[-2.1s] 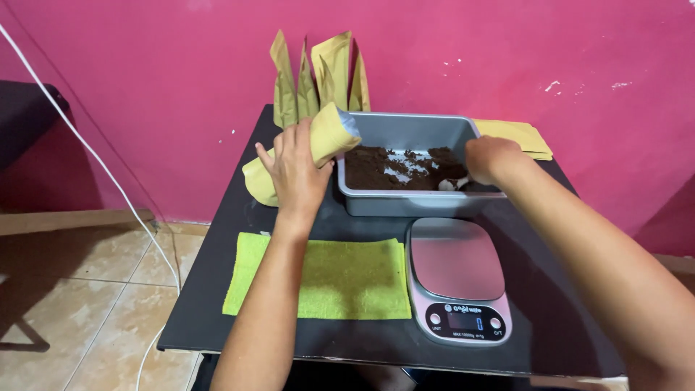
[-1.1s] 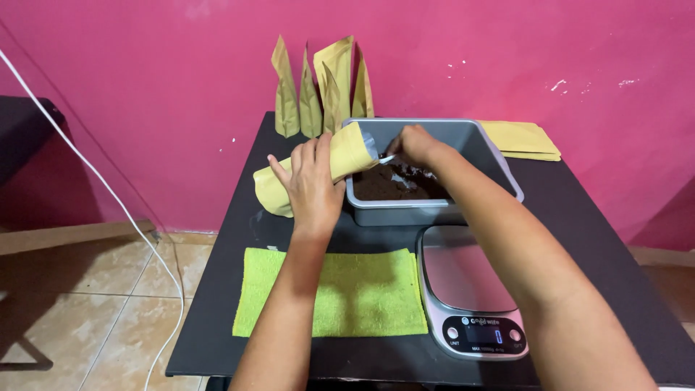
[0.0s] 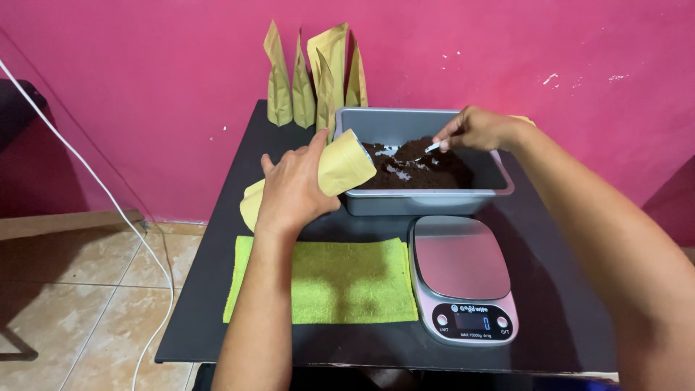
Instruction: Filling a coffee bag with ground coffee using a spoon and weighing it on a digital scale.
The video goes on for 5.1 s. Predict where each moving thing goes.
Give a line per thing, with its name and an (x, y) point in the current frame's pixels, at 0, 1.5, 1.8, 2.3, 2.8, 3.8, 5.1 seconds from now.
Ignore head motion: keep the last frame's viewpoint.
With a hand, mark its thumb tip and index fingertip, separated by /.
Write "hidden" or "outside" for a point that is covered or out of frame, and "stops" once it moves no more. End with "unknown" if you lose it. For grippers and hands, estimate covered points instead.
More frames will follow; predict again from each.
white plastic spoon: (426, 150) (396, 113) (413, 136) (382, 152) (431, 154) (410, 156) (376, 129)
left hand: (323, 204)/(325, 131) (343, 188)/(324, 118) (344, 193)/(320, 121) (346, 195)/(321, 124) (343, 193)/(318, 125) stops
right hand: (441, 146)/(432, 142) (419, 111)/(411, 103) (425, 135)/(424, 125) (386, 153)/(380, 149) (434, 148)/(435, 144) (415, 151)/(414, 150) (385, 119)/(391, 125)

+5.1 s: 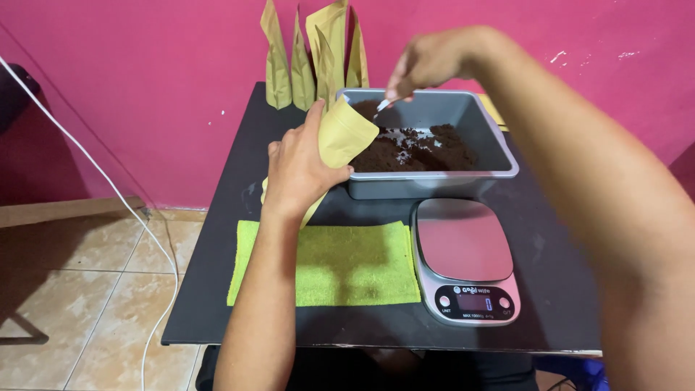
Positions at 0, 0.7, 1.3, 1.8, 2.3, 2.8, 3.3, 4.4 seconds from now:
white plastic spoon: (380, 108) (378, 92) (377, 121) (413, 133) (393, 157) (413, 129) (394, 92) (381, 102)
right hand: (389, 97)/(395, 103) (402, 86)/(399, 86) (383, 123)/(377, 120) (421, 129)/(416, 126) (398, 154)/(391, 153) (429, 123)/(423, 119) (421, 79)/(414, 88) (416, 88)/(408, 95)

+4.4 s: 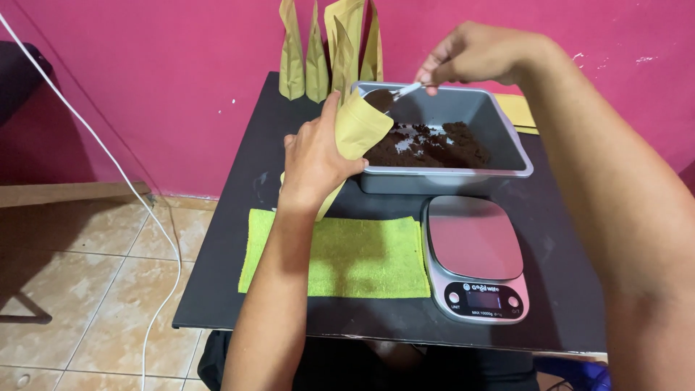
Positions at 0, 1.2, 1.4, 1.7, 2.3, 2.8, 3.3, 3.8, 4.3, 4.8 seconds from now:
white plastic spoon: (399, 95) (405, 153) (414, 143) (435, 119) (379, 101) (398, 85) (392, 114) (428, 125) (400, 158) (413, 141)
right hand: (435, 81)/(426, 89) (413, 148)/(405, 148) (427, 135)/(421, 133) (456, 111)/(451, 115) (388, 92)/(391, 98) (427, 71)/(425, 75) (396, 113)/(393, 107) (438, 122)/(436, 118) (405, 156)/(399, 156) (426, 133)/(422, 132)

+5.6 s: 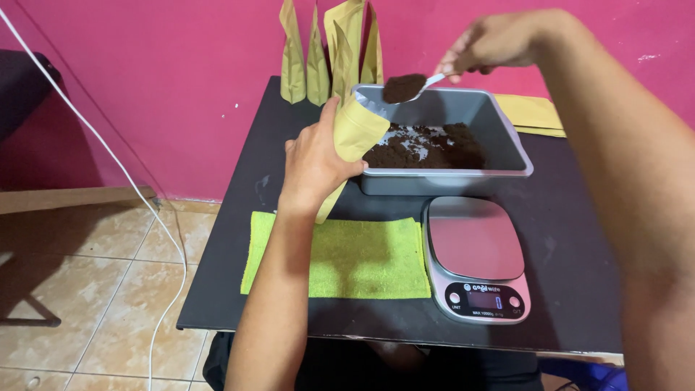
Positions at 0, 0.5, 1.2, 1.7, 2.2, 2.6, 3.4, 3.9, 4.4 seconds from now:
white plastic spoon: (426, 84) (370, 102) (441, 84) (465, 131) (489, 160) (446, 166) (437, 127) (433, 82) (373, 110)
right hand: (451, 75)/(449, 83) (380, 96)/(378, 99) (470, 77)/(468, 86) (488, 119)/(491, 123) (503, 146)/(495, 143) (444, 165)/(439, 165) (454, 119)/(450, 120) (459, 75)/(455, 80) (382, 100)/(382, 110)

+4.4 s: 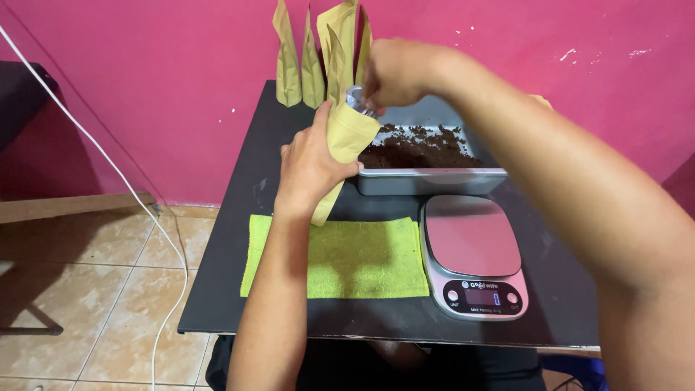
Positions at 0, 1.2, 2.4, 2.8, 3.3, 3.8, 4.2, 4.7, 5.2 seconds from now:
white plastic spoon: (366, 111) (419, 107) (419, 136) (428, 91) (370, 114) (361, 106) (379, 96) (391, 100) (483, 153)
left hand: (357, 167)/(330, 103) (354, 168)/(327, 103) (358, 173)/(328, 106) (356, 171)/(329, 105) (357, 171)/(328, 105) (357, 171)/(328, 104) (357, 171)/(328, 105) (357, 172)/(328, 106) (352, 155)/(311, 83)
right hand: (375, 101)/(375, 110) (440, 102)/(441, 107) (428, 127)/(425, 128) (447, 83)/(446, 88) (377, 105)/(381, 111) (376, 104)/(371, 103) (393, 101)/(391, 101) (409, 91)/(412, 99) (496, 145)/(492, 144)

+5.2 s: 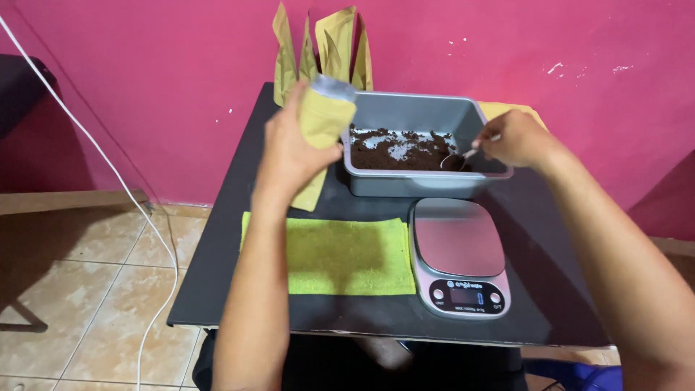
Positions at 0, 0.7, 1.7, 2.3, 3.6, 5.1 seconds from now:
open kraft paper coffee pouch: (319, 136) (466, 155) (482, 175) stops
white plastic spoon: (469, 153) (558, 176) (558, 176) (558, 176) (558, 176) hidden
left hand: (343, 150)/(305, 80) (510, 160)/(448, 83) (452, 154)/(454, 151) (394, 141)/(415, 128) (419, 163)/(430, 167) (450, 164)/(449, 159)
right hand: (481, 146)/(478, 146) (477, 203)/(484, 198) (503, 201)/(500, 202) (565, 176)/(566, 171) (565, 167)/(539, 176) (560, 182)/(542, 188)

